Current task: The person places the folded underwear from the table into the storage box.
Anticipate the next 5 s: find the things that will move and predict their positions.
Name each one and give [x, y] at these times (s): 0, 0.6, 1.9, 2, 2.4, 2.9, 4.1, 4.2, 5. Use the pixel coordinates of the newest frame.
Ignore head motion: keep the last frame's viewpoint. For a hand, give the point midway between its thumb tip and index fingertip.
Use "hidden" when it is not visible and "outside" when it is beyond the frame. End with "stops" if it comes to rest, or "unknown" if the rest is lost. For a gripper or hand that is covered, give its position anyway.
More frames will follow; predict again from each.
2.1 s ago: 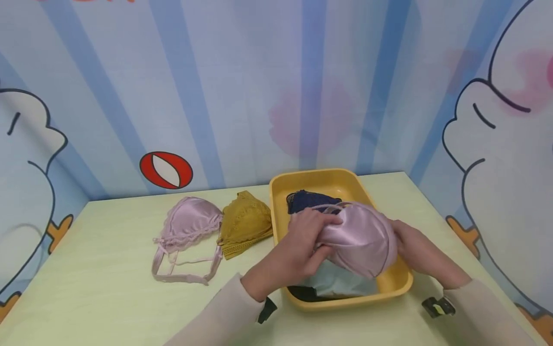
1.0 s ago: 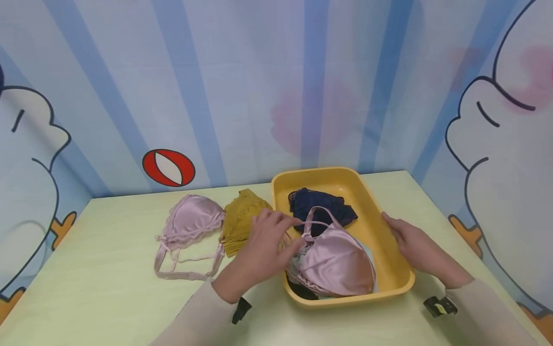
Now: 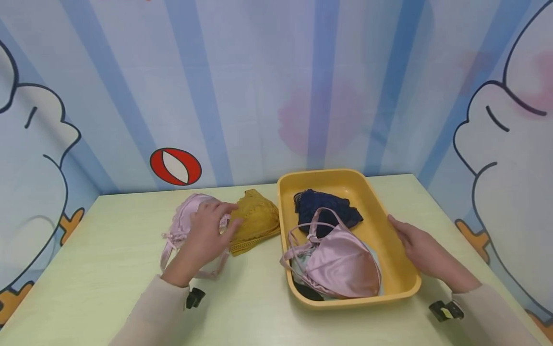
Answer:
pink lace-trimmed bra: [195, 217] [195, 217] [203, 216] [203, 217] [202, 215] [192, 193] [218, 141] [225, 138] [289, 130]
left hand: [242, 212] [215, 210] [199, 210] [199, 210] [196, 207] [182, 187] [202, 145] [211, 142] [269, 134]

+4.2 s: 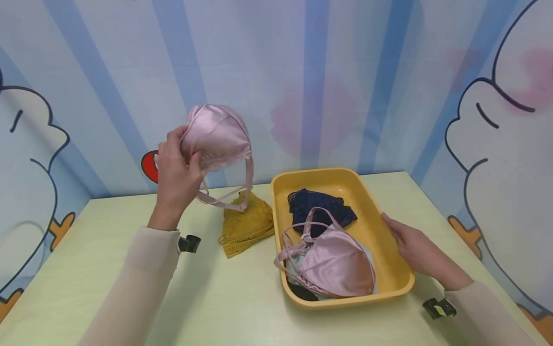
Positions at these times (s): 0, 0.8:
pink lace-trimmed bra: [215, 139] [278, 130]
left hand: [202, 143] [261, 134]

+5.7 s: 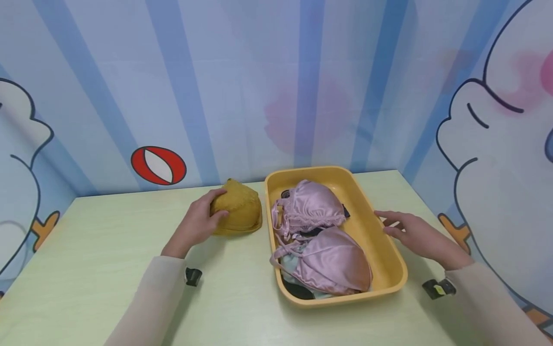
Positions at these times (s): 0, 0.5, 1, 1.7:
mustard yellow bra: [236, 208] [227, 198] [254, 177] [316, 172]
left hand: [231, 199] [225, 188] [246, 172] [304, 167]

